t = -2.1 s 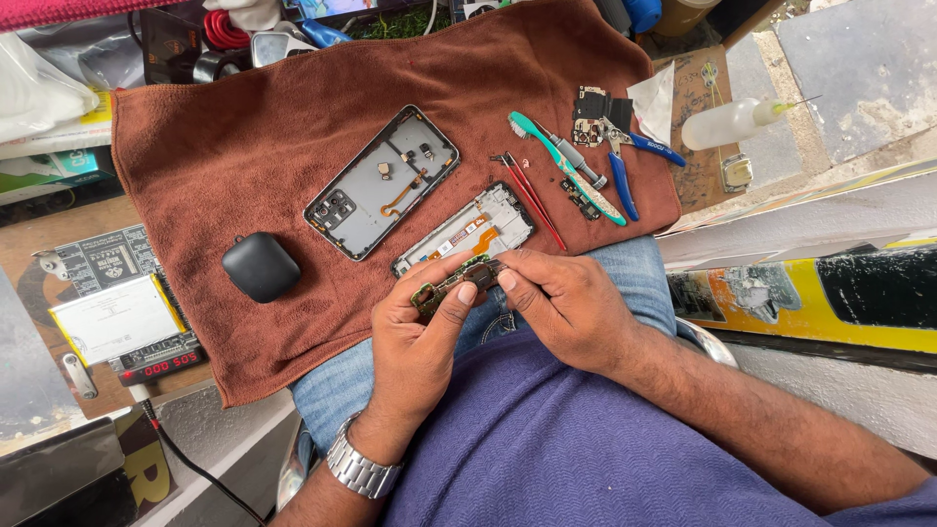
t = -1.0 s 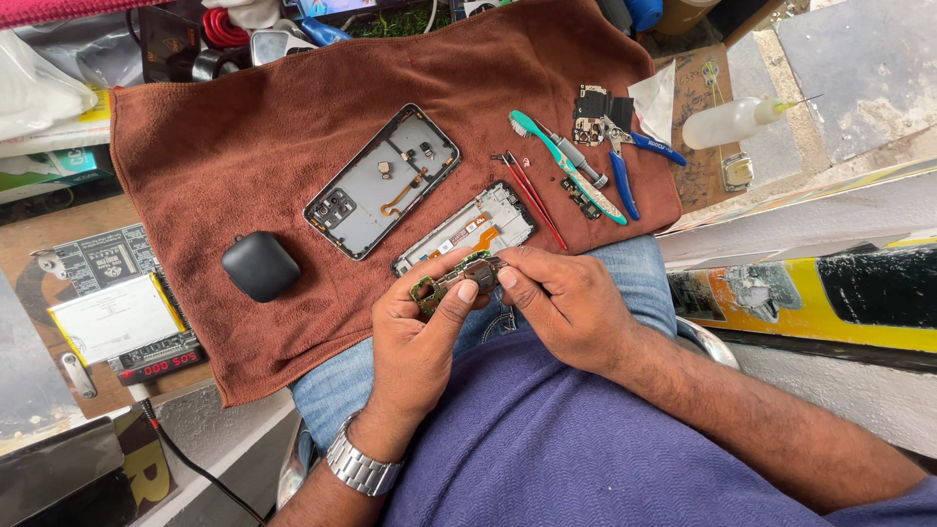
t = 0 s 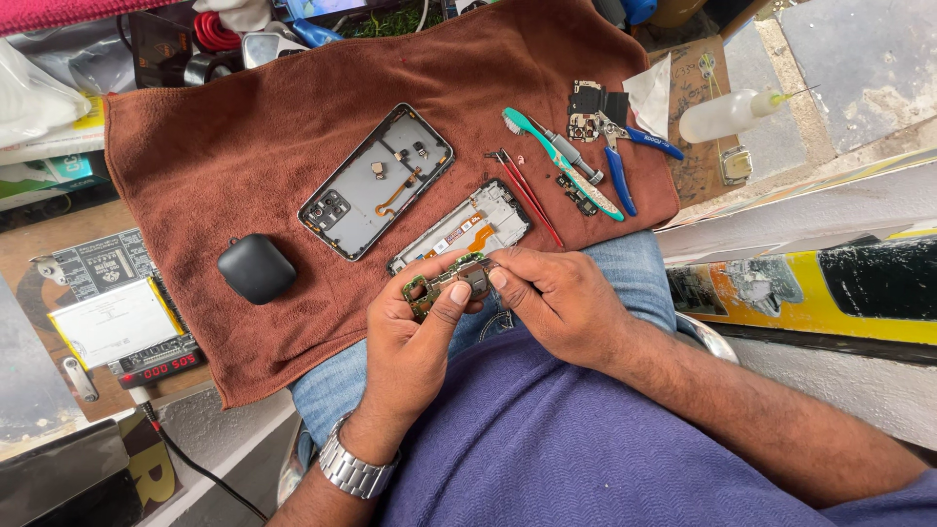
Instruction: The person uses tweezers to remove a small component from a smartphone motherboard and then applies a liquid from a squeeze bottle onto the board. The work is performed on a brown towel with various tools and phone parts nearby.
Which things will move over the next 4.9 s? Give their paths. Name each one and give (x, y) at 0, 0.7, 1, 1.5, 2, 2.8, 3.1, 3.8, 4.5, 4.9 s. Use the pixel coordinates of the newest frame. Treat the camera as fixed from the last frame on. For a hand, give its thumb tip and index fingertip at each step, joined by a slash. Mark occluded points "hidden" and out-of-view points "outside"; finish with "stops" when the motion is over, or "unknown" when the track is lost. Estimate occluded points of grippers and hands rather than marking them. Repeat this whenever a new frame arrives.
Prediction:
green smartphone motherboard: (447, 284) (448, 286) (448, 285) (448, 280) (447, 281) (444, 286) (446, 283) (488, 296) stops
metal tweezers with dark grip: (493, 265) (494, 270) (494, 269) (494, 263) (492, 265) (487, 272) (489, 265) (528, 283) (537, 287) (539, 284)
left hand: (464, 287)/(469, 255) (450, 282)/(469, 258) (451, 281)/(471, 255) (446, 276)/(466, 250) (447, 277)/(465, 253) (450, 280)/(465, 258) (451, 279)/(466, 252) (502, 315)/(498, 266) stops
right hand: (495, 277)/(486, 258) (496, 279)/(489, 267) (496, 279)/(489, 269) (501, 275)/(487, 256) (498, 279)/(487, 259) (488, 283)/(492, 289) (492, 274)/(492, 287) (515, 280)/(518, 272) (522, 284)/(521, 272) (524, 280)/(525, 270)

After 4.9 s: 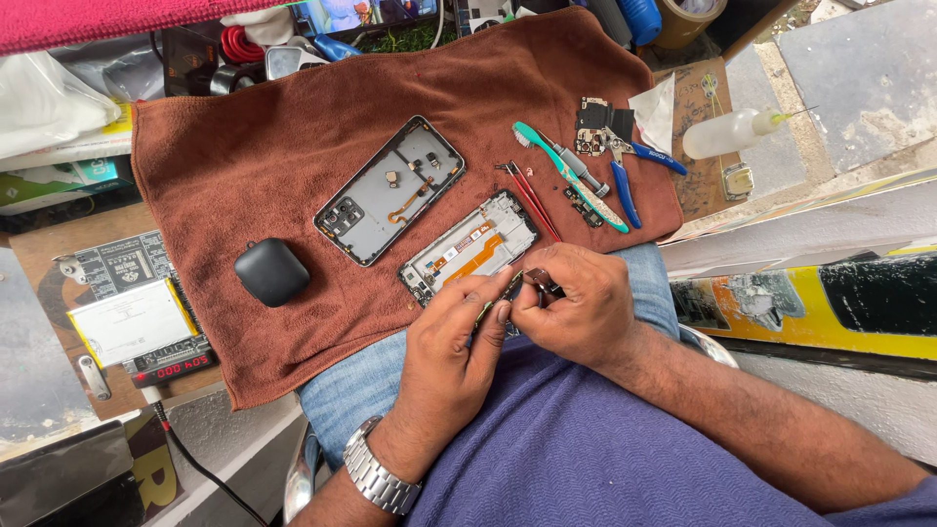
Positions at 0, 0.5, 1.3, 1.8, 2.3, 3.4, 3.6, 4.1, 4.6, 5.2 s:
green smartphone motherboard: (499, 297) (464, 277) (460, 282) (442, 283) (416, 268) (431, 265) (434, 266) (436, 267) (432, 256) (436, 253)
metal tweezers with dark grip: (543, 284) (555, 277) (544, 271) (541, 266) (513, 280) (496, 286) (496, 287) (496, 292) (499, 288) (503, 288)
left hand: (507, 307)/(510, 266) (453, 279)/(469, 250) (464, 288)/(468, 261) (463, 283)/(443, 264) (393, 266)/(423, 234) (454, 285)/(443, 239) (455, 286)/(446, 241) (455, 289)/(455, 248) (448, 276)/(433, 231) (447, 274)/(451, 256)
right hand: (529, 280)/(530, 270) (530, 274)/(533, 276) (527, 279)/(524, 255) (529, 255)/(515, 215) (505, 289)/(485, 258) (497, 301)/(485, 264) (497, 303)/(486, 269) (498, 307)/(485, 277) (502, 302)/(487, 270) (499, 304)/(493, 279)

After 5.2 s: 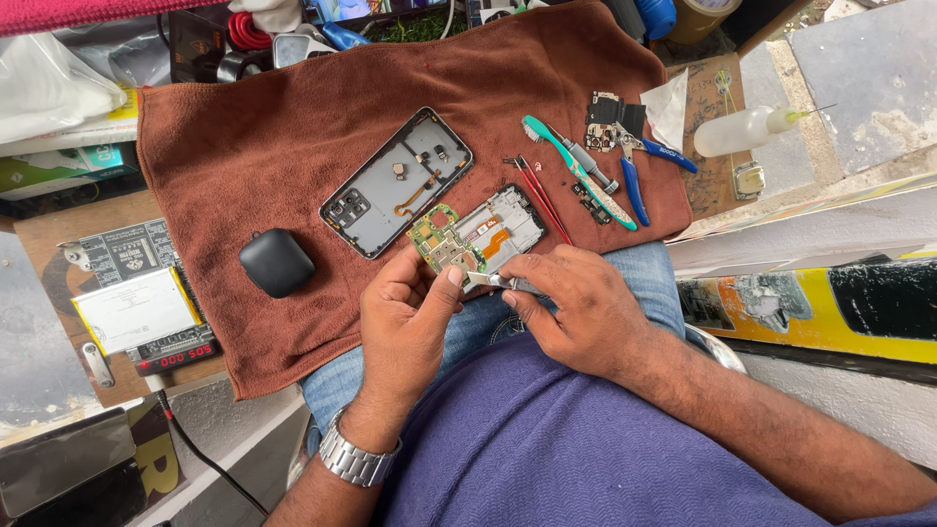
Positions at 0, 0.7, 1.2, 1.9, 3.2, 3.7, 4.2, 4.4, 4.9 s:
left hand: (456, 268)/(460, 250) (460, 272)/(466, 260) (458, 270)/(465, 258) (460, 274)/(466, 267) (466, 275)/(474, 270) (461, 272)/(467, 263) (467, 278)/(472, 273) (470, 277)/(475, 269) (456, 271)/(462, 262)

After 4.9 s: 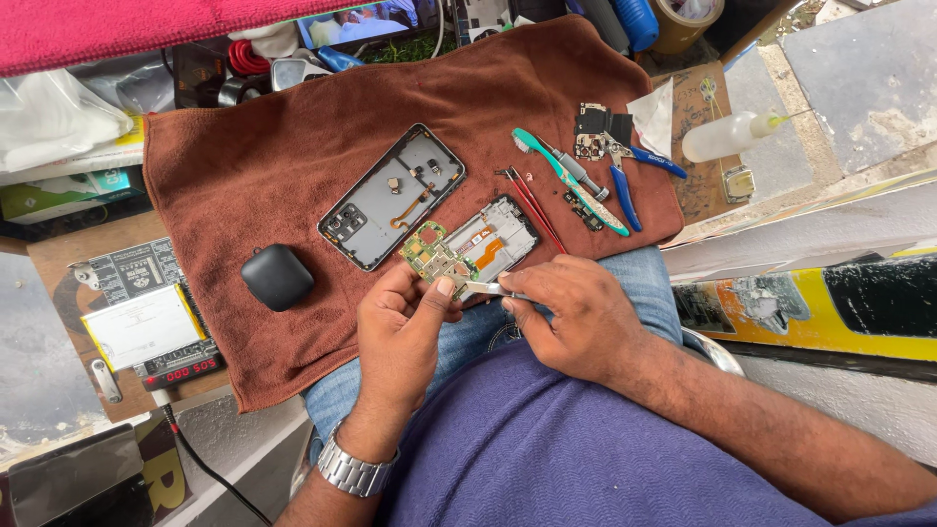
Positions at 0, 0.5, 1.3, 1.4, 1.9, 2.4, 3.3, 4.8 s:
green smartphone motherboard: (438, 259) (442, 263) (451, 262) (445, 257) (473, 269) (491, 277) (499, 283) (488, 307)
metal tweezers with dark grip: (511, 293) (501, 298) (505, 297) (507, 292) (518, 318) (517, 317) (528, 314) (519, 324)
left hand: (447, 280)/(453, 271) (440, 271)/(457, 255) (446, 274)/(454, 277) (441, 275)/(449, 273) (475, 292)/(474, 293) (490, 304)/(496, 296) (492, 308)/(496, 272) (478, 305)/(502, 277)
right hand: (507, 305)/(503, 284) (501, 310)/(495, 289) (504, 309)/(495, 286) (505, 307)/(499, 283) (504, 321)/(495, 297) (507, 322)/(516, 303) (507, 318)/(514, 298) (505, 336)/(502, 319)

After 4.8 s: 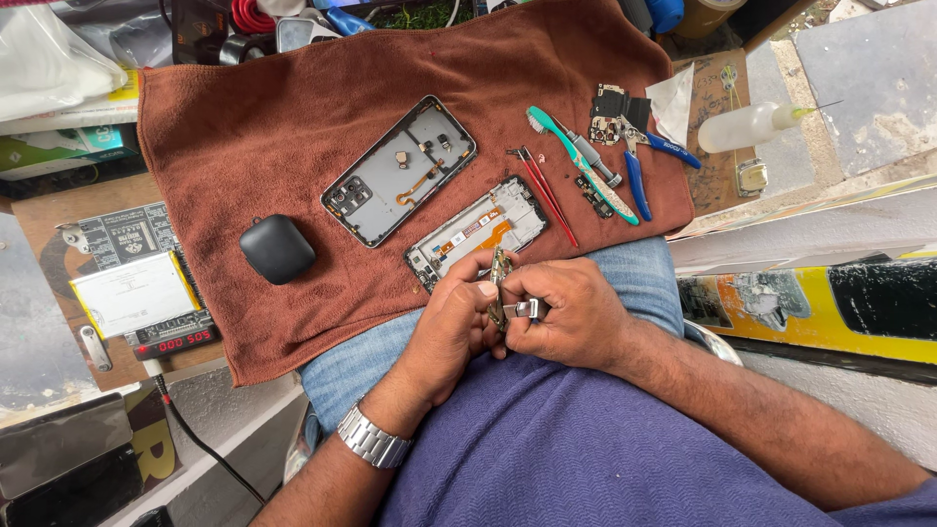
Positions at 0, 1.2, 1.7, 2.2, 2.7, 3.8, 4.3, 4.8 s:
green smartphone motherboard: (498, 290) (493, 291) (490, 292) (488, 289) (463, 283) (437, 281) (461, 261) (470, 254)
metal tweezers with dark grip: (529, 309) (528, 299) (527, 297) (526, 297) (601, 236) (734, 274) (647, 264) (542, 286)
left hand: (489, 288)/(512, 260) (478, 280)/(517, 267) (476, 276)/(516, 266) (471, 277)/(517, 267) (436, 276)/(497, 248) (403, 273)/(472, 236) (443, 276)/(471, 232) (494, 283)/(493, 235)
right hand: (513, 320)/(511, 303) (513, 306)/(519, 298) (512, 303)/(515, 292) (508, 307)/(513, 294) (563, 240)/(567, 242) (711, 296)/(729, 288) (638, 278)/(625, 269) (520, 296)/(519, 275)

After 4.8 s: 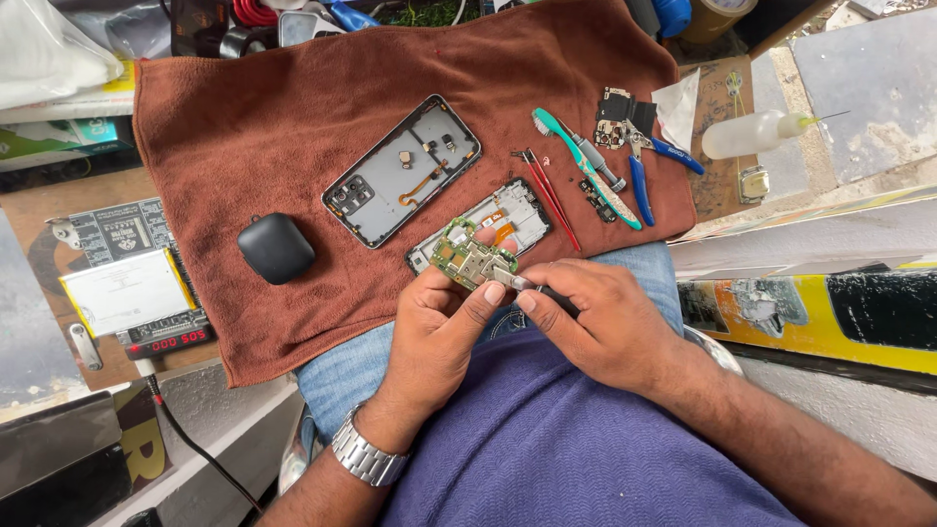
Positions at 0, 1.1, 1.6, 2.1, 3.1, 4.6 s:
green smartphone motherboard: (471, 258) (462, 260) (473, 269) (482, 260) (457, 248) (489, 251)
metal tweezers with dark grip: (545, 293) (561, 273) (559, 259) (566, 267) (581, 249) (589, 125)
left hand: (496, 289)/(495, 239) (492, 282)/(494, 253) (486, 290)/(481, 245) (483, 277)/(502, 269) (460, 260)/(475, 253) (509, 294)/(466, 211)
right hand: (523, 302)/(521, 281) (543, 282)/(537, 261) (548, 268)/(524, 267) (531, 278)/(526, 270) (576, 230)/(574, 204) (710, 138)/(767, 92)

